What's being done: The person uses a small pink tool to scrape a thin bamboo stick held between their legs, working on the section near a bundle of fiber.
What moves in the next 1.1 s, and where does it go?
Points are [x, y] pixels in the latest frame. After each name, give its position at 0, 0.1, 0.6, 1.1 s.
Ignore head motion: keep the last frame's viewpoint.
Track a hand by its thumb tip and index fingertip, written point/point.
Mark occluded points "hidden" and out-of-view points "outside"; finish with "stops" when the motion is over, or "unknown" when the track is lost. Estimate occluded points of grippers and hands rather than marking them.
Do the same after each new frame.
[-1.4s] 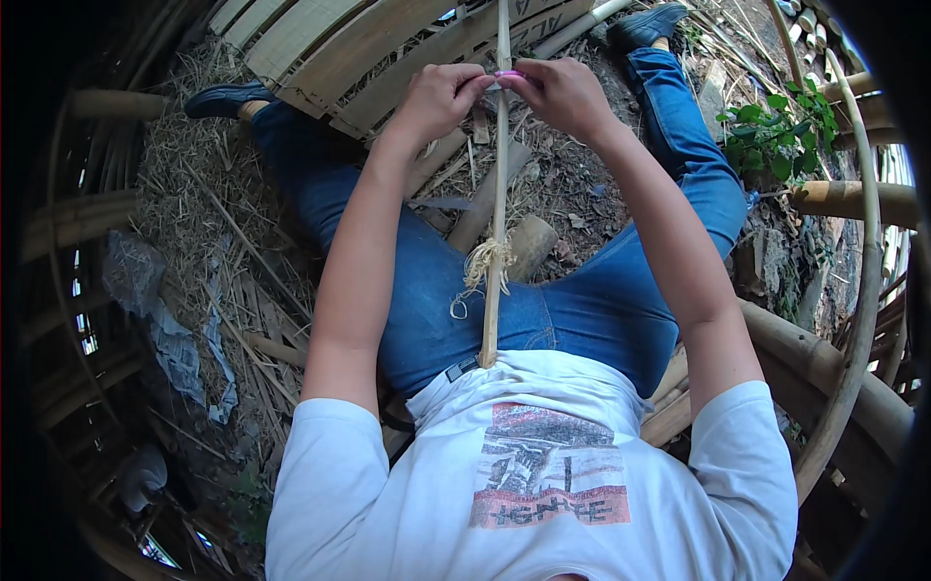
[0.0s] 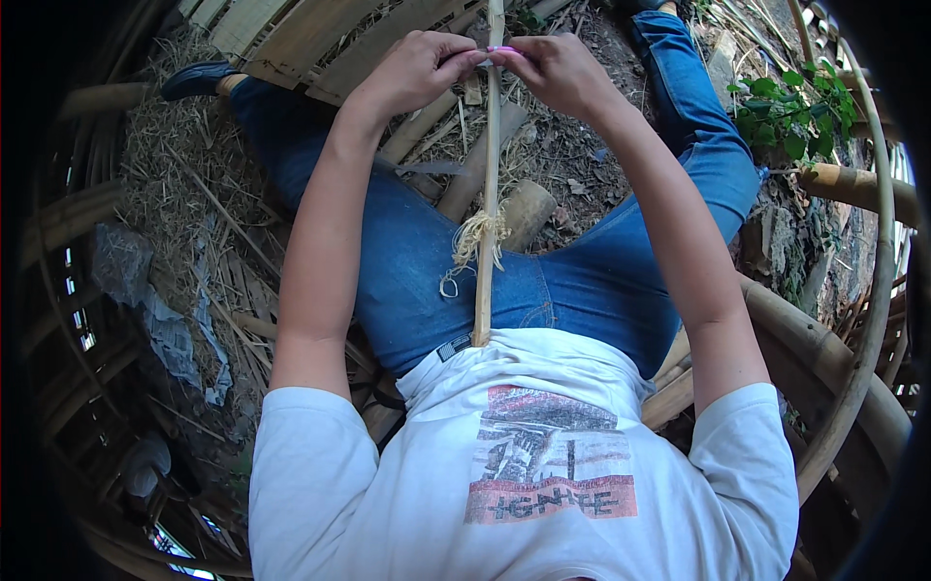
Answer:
small pink scraping tool: [499, 51] [496, 67] [498, 145] [495, 106]
left hand: [481, 55]/[466, 63] [479, 71]/[467, 78] [475, 155]/[473, 153] [477, 115]/[471, 114]
right hand: [496, 53]/[499, 51] [493, 69]/[497, 67] [495, 149]/[504, 150] [492, 112]/[511, 113]

